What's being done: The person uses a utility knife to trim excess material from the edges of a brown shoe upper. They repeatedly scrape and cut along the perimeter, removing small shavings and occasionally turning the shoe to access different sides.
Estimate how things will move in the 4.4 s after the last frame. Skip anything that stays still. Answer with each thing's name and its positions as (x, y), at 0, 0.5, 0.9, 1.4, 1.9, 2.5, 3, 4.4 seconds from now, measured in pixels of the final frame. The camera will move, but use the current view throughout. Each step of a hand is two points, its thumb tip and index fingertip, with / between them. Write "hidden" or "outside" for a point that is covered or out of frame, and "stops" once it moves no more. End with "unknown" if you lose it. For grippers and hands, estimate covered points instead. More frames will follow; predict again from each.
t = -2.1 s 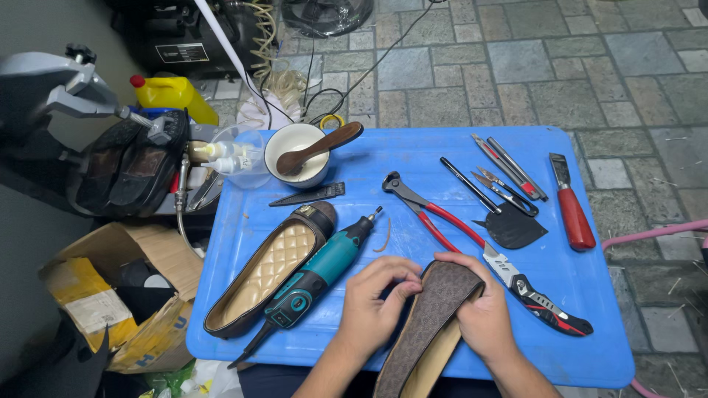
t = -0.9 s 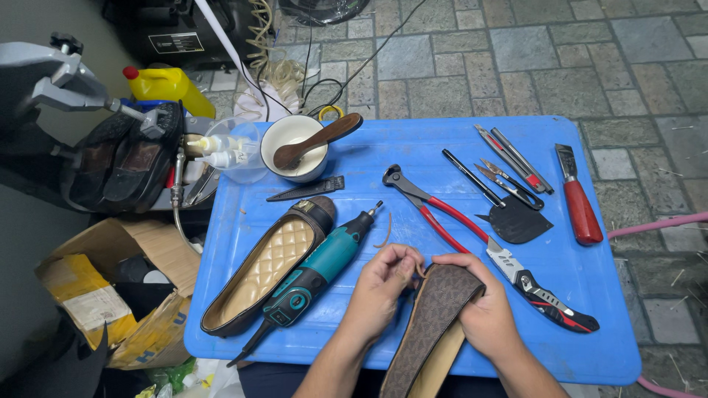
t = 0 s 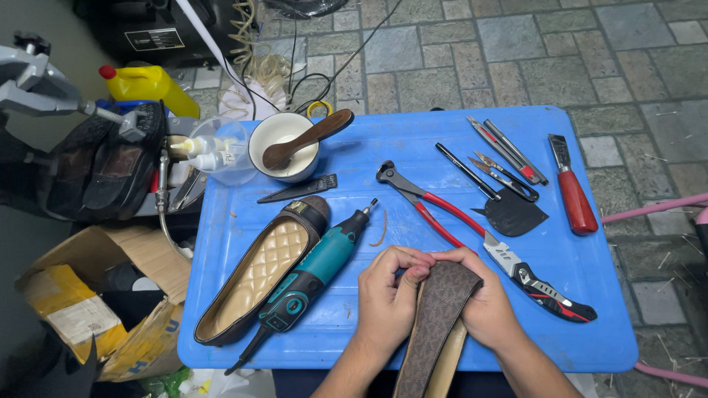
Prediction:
brown patterned flat shoe: (438, 329) (433, 329) (428, 318) (402, 349) (400, 360) (402, 366) (406, 367) (416, 362)
black and red folding utility knife: (537, 286) (537, 286) (537, 286) (516, 264) (473, 304) (456, 281) (461, 282) (496, 317)
left hand: (423, 264)/(421, 267) (382, 231)/(387, 236) (431, 304)/(429, 261) (420, 336)/(402, 287) (425, 350)/(418, 285) (426, 349)/(415, 296) (425, 344)/(414, 294) (429, 344)/(406, 295)
right hand: (431, 292)/(433, 260) (429, 304)/(424, 271) (446, 289)/(447, 248) (490, 280)/(504, 233) (457, 341)/(426, 316) (434, 341)/(413, 320) (434, 339)/(421, 316) (449, 358)/(435, 325)

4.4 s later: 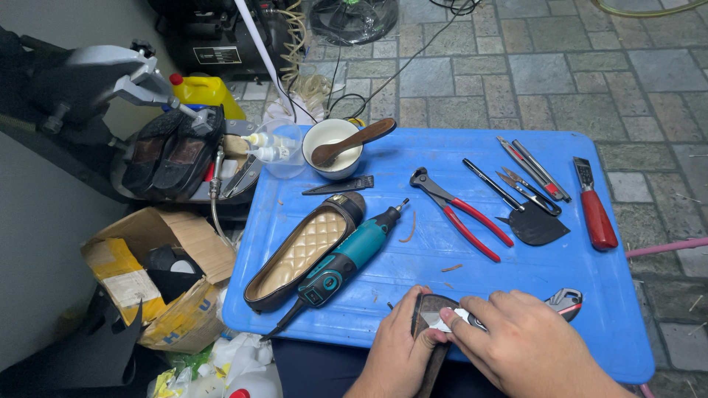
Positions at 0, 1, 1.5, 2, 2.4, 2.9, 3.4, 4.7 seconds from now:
brown patterned flat shoe: (431, 348) (423, 357) (426, 357) (428, 354) (428, 354) (428, 354) (420, 355) (407, 358)
black and red folding utility knife: (509, 314) (481, 290) (483, 288) (496, 305) (501, 317) (504, 331) (484, 312) (495, 302)
left hand: (445, 329)/(424, 289) (445, 348)/(433, 282) (444, 344)/(438, 297) (451, 333)/(432, 296) (444, 335)/(423, 293) (443, 326)/(420, 294) (435, 350)/(419, 286) (444, 333)/(453, 310)
right hand: (462, 347)/(450, 316) (454, 342)/(442, 318) (456, 340)/(442, 314) (461, 343)/(448, 319) (459, 351)/(446, 318) (454, 342)/(447, 306) (449, 337)/(446, 307) (453, 325)/(438, 297)

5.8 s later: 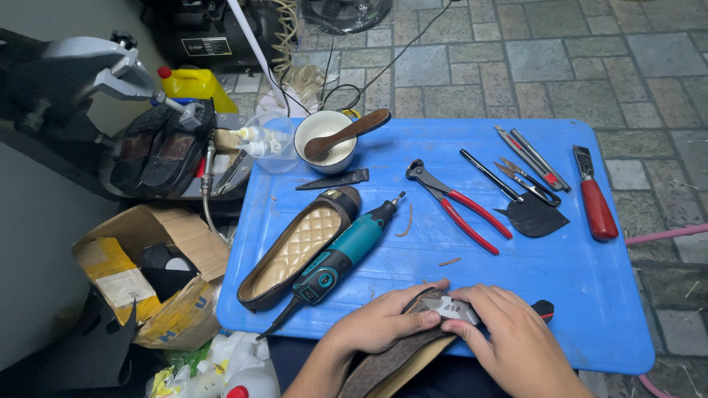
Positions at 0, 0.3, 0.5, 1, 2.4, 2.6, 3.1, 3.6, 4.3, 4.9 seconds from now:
brown patterned flat shoe: (400, 354) (401, 353) (400, 354) (410, 347) (423, 349) (427, 349) (429, 349) (422, 350) (436, 360) (442, 359)
black and red folding utility knife: (489, 311) (490, 315) (491, 319) (487, 310) (485, 319) (488, 318) (490, 325) (489, 333) (500, 289) (493, 285)
left hand: (435, 317)/(446, 289) (435, 315)/(449, 290) (436, 314)/(448, 289) (436, 311)/(447, 283) (408, 281)/(408, 288) (415, 280)/(416, 287) (412, 296)/(413, 301) (393, 263)/(401, 270) (456, 356)/(450, 306) (457, 338)/(456, 311)
right hand: (449, 328)/(458, 298) (447, 328)/(458, 301) (445, 328)/(458, 300) (454, 307)/(469, 282) (446, 326)/(454, 308) (451, 321)/(456, 305) (451, 328)/(462, 309) (448, 342)/(454, 316) (470, 329)/(463, 308) (470, 328)/(463, 309)

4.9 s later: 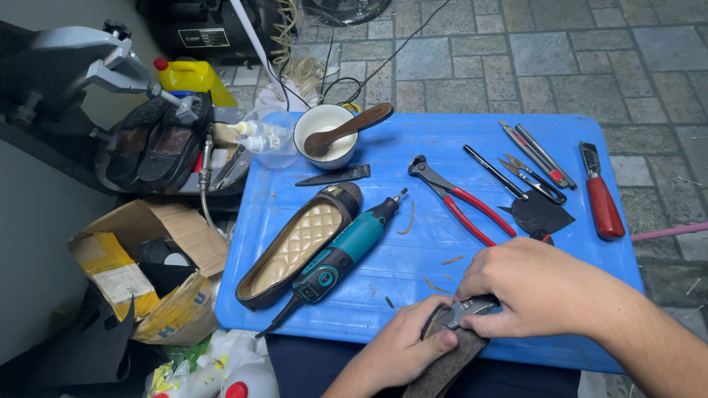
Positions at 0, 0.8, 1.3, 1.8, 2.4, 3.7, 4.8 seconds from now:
brown patterned flat shoe: (445, 359) (452, 354) (450, 366) (450, 367) (457, 364) (452, 366) (461, 356)
black and red folding utility knife: (498, 285) (517, 304) (506, 301) (510, 299) (515, 308) (514, 303) (528, 313)
left hand: (460, 339)/(459, 310) (464, 332)/(451, 311) (459, 358)/(470, 329) (467, 353)/(469, 326) (470, 342)/(470, 318) (470, 349)/(470, 327) (475, 342)/(461, 312)
right hand: (474, 329)/(466, 309) (475, 338)/(466, 311) (487, 337)/(468, 320) (483, 337)/(474, 319) (477, 343)/(466, 319) (484, 339)/(468, 316) (480, 349)/(475, 323)

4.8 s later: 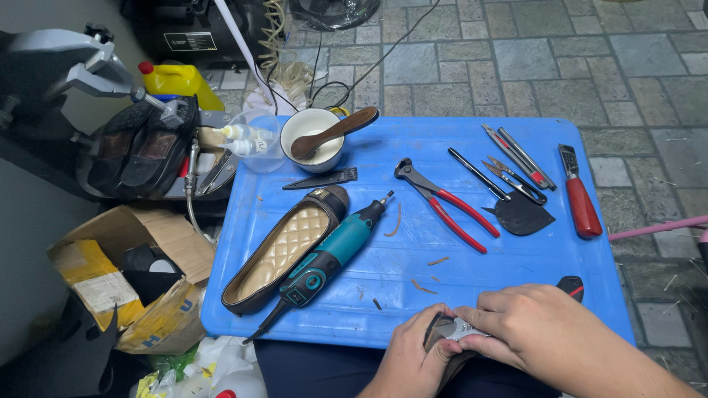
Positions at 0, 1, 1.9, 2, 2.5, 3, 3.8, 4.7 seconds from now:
brown patterned flat shoe: (448, 356) (449, 358) (442, 362) (441, 362) (445, 361) (444, 356) (436, 365) (440, 365)
black and red folding utility knife: (513, 312) (517, 315) (507, 308) (506, 304) (498, 298) (513, 314) (496, 312) (497, 318)
left hand: (461, 341)/(448, 312) (457, 333)/(454, 318) (457, 351)/(457, 315) (457, 353)/(458, 316) (456, 344)/(459, 316) (457, 339)/(445, 310) (449, 342)/(457, 323) (453, 347)/(461, 324)
right hand: (466, 348)/(462, 322) (466, 342)/(460, 319) (477, 346)/(462, 317) (476, 344)/(461, 316) (471, 340)/(453, 315) (465, 348)/(461, 321) (463, 339)/(433, 315) (466, 338)/(438, 318)

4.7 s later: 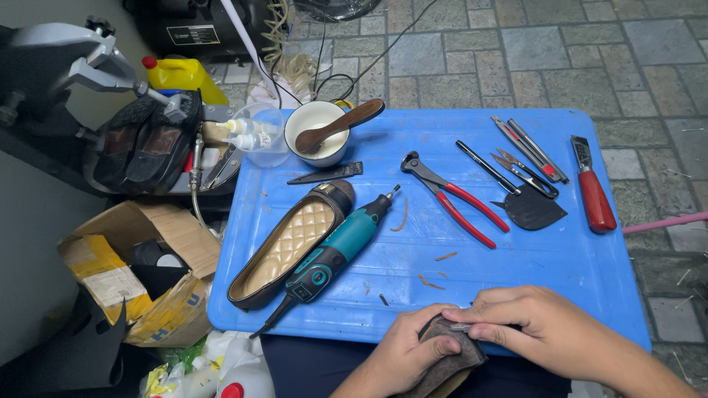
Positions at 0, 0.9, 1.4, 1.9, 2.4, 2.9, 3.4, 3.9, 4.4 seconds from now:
brown patterned flat shoe: (446, 363) (445, 365) (443, 365) (442, 364) (441, 354) (422, 354) (416, 359) stops
black and red folding utility knife: (504, 315) (506, 300) (502, 311) (501, 328) (501, 318) (469, 333) (468, 336) stops
left hand: (460, 345)/(467, 320) (465, 349)/(471, 323) (456, 338)/(465, 322) (452, 338)/(463, 329) (448, 330)/(456, 298) (415, 309)/(413, 304) (412, 303)/(413, 296) (412, 310)/(407, 305) (403, 297)/(404, 283)
right hand: (473, 336)/(444, 314) (476, 331)/(458, 321) (469, 336)/(434, 312) (467, 339)/(434, 308) (472, 330)/(454, 283) (443, 330)/(440, 305) (445, 340)/(444, 316) (443, 340)/(440, 316) (441, 338)/(433, 313)

